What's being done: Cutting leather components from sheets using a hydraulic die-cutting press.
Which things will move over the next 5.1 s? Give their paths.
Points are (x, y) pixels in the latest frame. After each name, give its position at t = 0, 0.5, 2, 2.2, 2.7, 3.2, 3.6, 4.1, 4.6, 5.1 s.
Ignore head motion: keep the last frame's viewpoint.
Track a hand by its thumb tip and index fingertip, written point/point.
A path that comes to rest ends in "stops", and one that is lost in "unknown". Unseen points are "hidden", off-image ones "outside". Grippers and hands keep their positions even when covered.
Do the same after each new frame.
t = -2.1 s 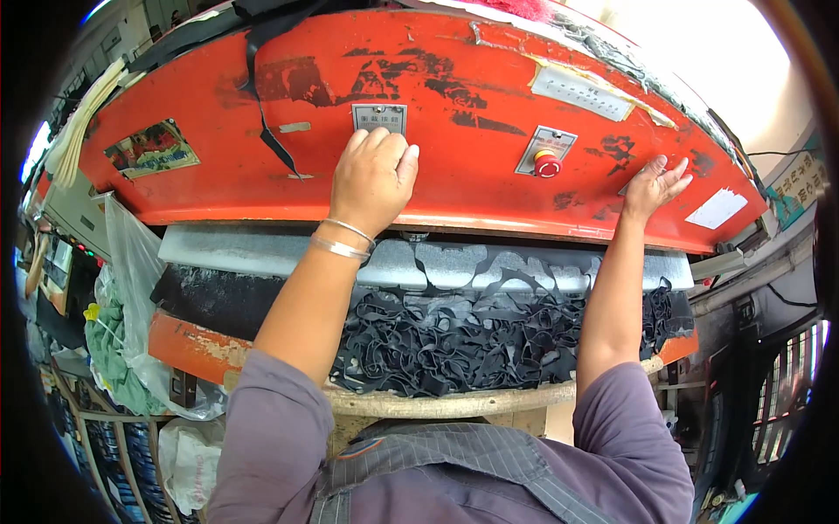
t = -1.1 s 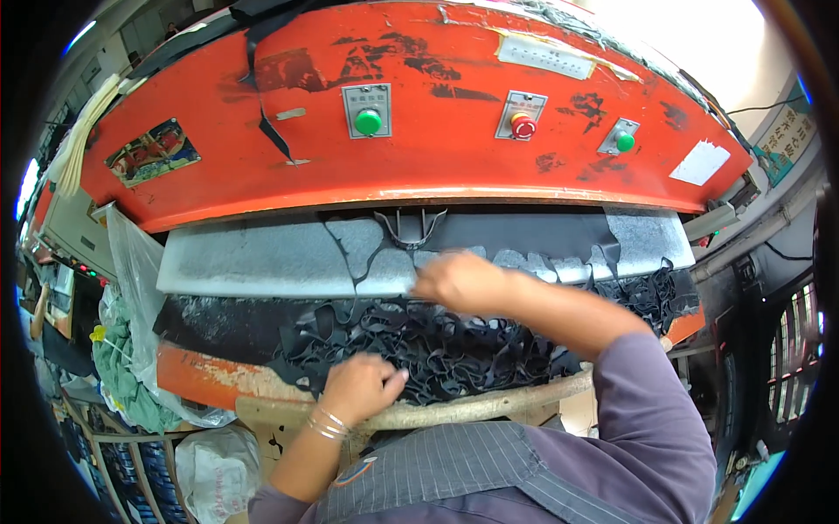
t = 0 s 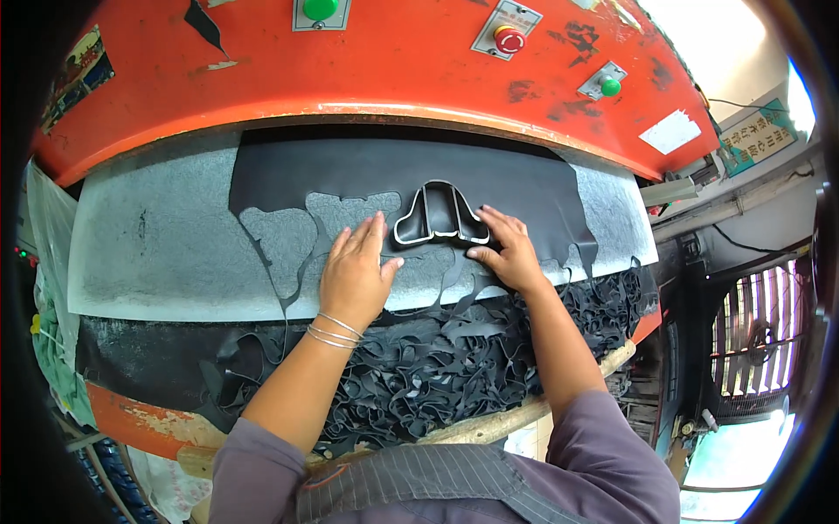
metal cutting die: (440, 216) (430, 211) hidden hidden (420, 252) (492, 206) (510, 216) (504, 217) (527, 258) hidden
sliding press table with white cutting board: (374, 301) (374, 301) (376, 292) (369, 277) (389, 287) stops
left hand: (396, 260)/(378, 213) (388, 254)/(379, 226) (382, 476)/(368, 474) (380, 469)/(369, 467) (406, 349)/(386, 315) (446, 248)/(427, 207) (444, 242)/(420, 197) (450, 246)/(422, 201) (267, 161)/(276, 174) (500, 442)/(488, 425)
right hand: (469, 256)/(477, 213) (466, 258)/(469, 213) (438, 478)/(426, 452) (427, 463)/(422, 444) (413, 221)/(399, 217) (512, 198)/(512, 170) (485, 253)/(507, 210) (487, 254)/(514, 224) (629, 185)/(644, 178) (515, 437)/(514, 415)

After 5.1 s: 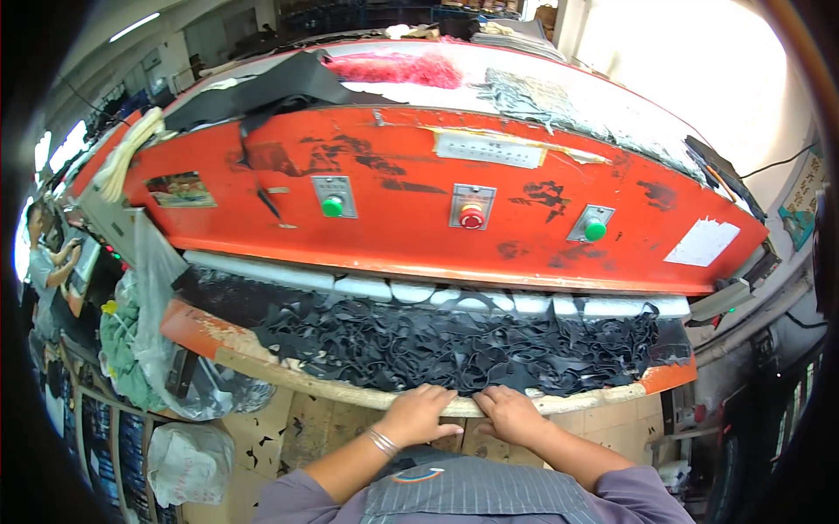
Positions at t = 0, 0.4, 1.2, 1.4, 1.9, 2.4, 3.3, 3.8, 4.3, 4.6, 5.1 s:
metal cutting die: hidden hidden (496, 231) (519, 254) (520, 262) (525, 266) hidden hidden (532, 293) (528, 298) (564, 244)
sliding press table with white cutting board: (433, 321) (433, 312) (454, 313) (454, 313) (454, 313) (454, 313) (454, 313) (433, 314) (460, 338) stops
left hand: (455, 415)/(448, 395) (457, 415)/(451, 393) (457, 291)/(452, 264) (474, 287)/(468, 259) (483, 288)/(481, 254) (488, 294)/(487, 258) (381, 264)/(372, 275) (499, 412)/(486, 396) (517, 377)/(506, 369) (511, 322)/(502, 303) (492, 303)/(485, 284)
right hand: (473, 424)/(477, 399) (486, 416)/(486, 400) (507, 216)/(508, 213) (533, 246)/(537, 246) (537, 291)/(547, 264) (541, 293)/(551, 269) (543, 288)/(551, 286) (505, 412)/(504, 397) (523, 326)/(518, 319) (515, 281)/(512, 279) (552, 231)/(545, 230)

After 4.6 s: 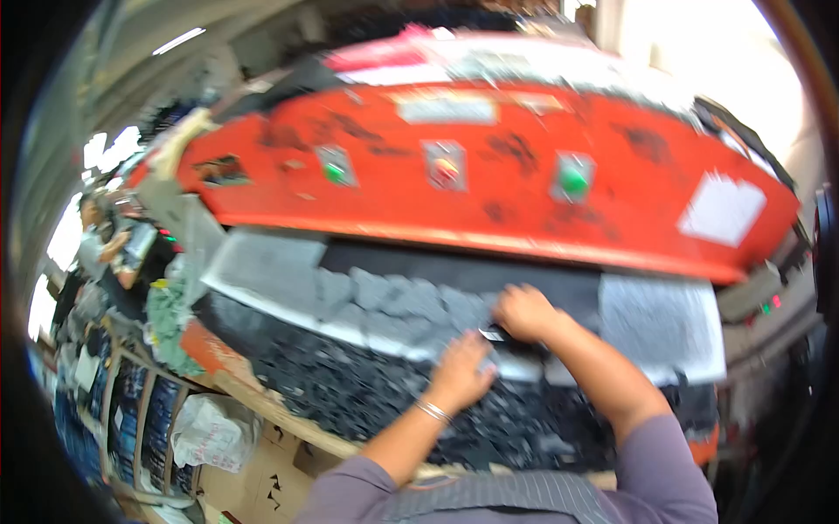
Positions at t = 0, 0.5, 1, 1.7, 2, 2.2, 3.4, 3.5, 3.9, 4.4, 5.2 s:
metal cutting die: (514, 335) (566, 273) (549, 283) (557, 291) (551, 296) (552, 288) (558, 279) (558, 281) (566, 295) stops
sliding press table with white cutting board: (452, 363) (452, 363) (452, 363) (452, 363) (452, 363) (452, 363) (452, 363) (452, 363) (452, 363) (452, 363) (469, 337)
left hand: (492, 361)/(485, 338) (476, 336)/(471, 313) (473, 337)/(470, 313) (526, 332)/(523, 315) (528, 332)/(526, 316) (524, 326)/(520, 307) (517, 315)/(514, 293) (516, 317)/(514, 294) (494, 298)/(489, 277) (270, 199)/(286, 204) (428, 419)/(424, 413)
right hand: (502, 314)/(502, 310) (555, 255)/(548, 253) (572, 273)/(576, 287) (553, 271)/(554, 269) (542, 277)/(539, 275) (562, 292)/(573, 271) (564, 324)/(577, 301) (563, 325)/(576, 302) (569, 327)/(592, 298) (572, 236)/(593, 225) (479, 434)/(484, 419)

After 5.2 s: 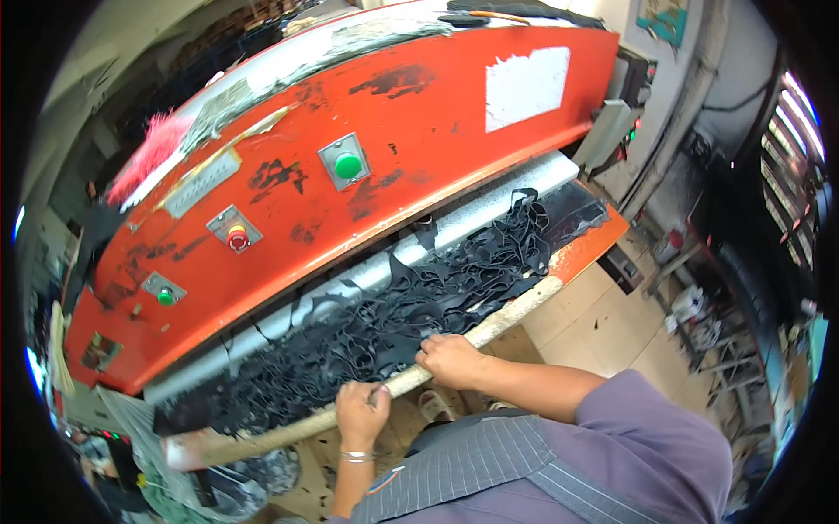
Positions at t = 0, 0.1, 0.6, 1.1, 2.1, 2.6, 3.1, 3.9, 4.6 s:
metal cutting die: (419, 224) (419, 224) (395, 228) (384, 319) hidden hidden hidden (346, 373) (340, 371)
black leather sheet: (328, 286) (328, 286) (328, 286) (328, 286) (328, 286) (328, 286) (345, 228) (350, 273) (336, 272)
sliding press table with white cutting board: (380, 312) (379, 310) (380, 351) stops
stack of cut black leather pieces: hidden hidden hidden (383, 299) outside outside outside hidden hidden
left hand: (385, 390)/(379, 389) (389, 396)/(381, 394) (411, 350)/(409, 345) (383, 348)/(358, 322) outside (324, 517)/(324, 514) (295, 342)/(275, 330) (265, 396)/(261, 393) (228, 346)/(223, 355)
right hand: (436, 375)/(429, 360) (442, 384)/(433, 366) (400, 243)/(396, 207) (403, 339)/(393, 307) (392, 324)/(392, 292) (331, 272)/(330, 257) (466, 173)/(465, 165) (466, 257)/(461, 235) (367, 386)/(372, 375)

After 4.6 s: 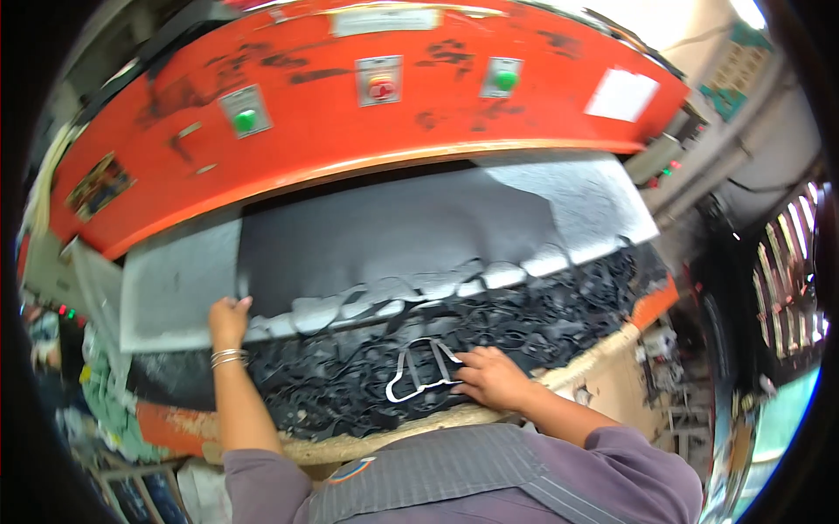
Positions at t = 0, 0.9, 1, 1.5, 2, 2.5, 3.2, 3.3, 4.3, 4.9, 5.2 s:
metal cutting die: (426, 371) (315, 259) (319, 258) (306, 280) (300, 281) (276, 291) (305, 278) (306, 279) (292, 284) stops
black leather sheet: (400, 236) (381, 246) stops
left hand: (245, 301)/(235, 311) (269, 332)/(256, 305) (272, 334)/(266, 308) (273, 333)/(248, 301) (271, 336)/(251, 306) (269, 339)/(244, 310) (270, 329)/(242, 302) (269, 325)/(241, 297) (255, 308)/(238, 279) (278, 255)/(277, 260) (308, 359)/(300, 363)
right hand: (456, 392)/(461, 379) (334, 283)/(340, 274) (340, 283)/(345, 271) (333, 299)/(332, 285) (329, 299)/(319, 266) (287, 288)/(268, 266) (311, 274)/(326, 243) (310, 273)/(325, 242) (306, 320)/(308, 270) (592, 127)/(621, 137) (489, 304)/(508, 266)

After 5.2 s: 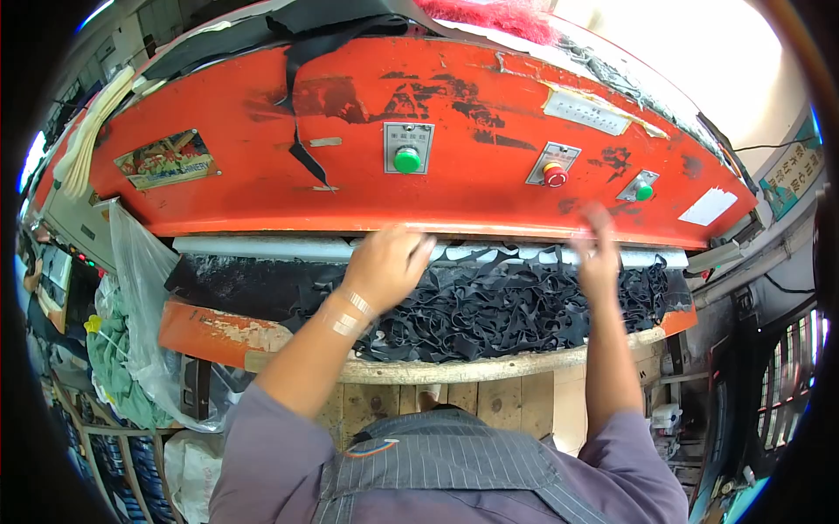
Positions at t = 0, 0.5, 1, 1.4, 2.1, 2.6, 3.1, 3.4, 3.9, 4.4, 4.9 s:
metal cutting die: (387, 220) (387, 220) (379, 231) (446, 200) (453, 217) (447, 208) (446, 205) (446, 205) (446, 205) (448, 224) (503, 215)
left hand: (433, 247)/(417, 255) (382, 354)/(373, 359) (379, 255)/(373, 241) (389, 240)/(386, 218) (410, 239)/(406, 209) (407, 239)/(403, 206) (445, 116)/(439, 121) (405, 244)/(393, 251) (395, 354)/(386, 357) (454, 338)/(459, 308) (455, 245)/(449, 219)
right hand: (575, 242)/(589, 221) (439, 377)/(438, 362) (368, 223)/(365, 224) (448, 186)/(461, 185) (474, 241)/(477, 210) (471, 240)/(475, 208) (636, 127)/(659, 136) (527, 269)/(534, 239) (451, 387)/(447, 363) (441, 220)/(438, 219) (523, 214)/(526, 221)

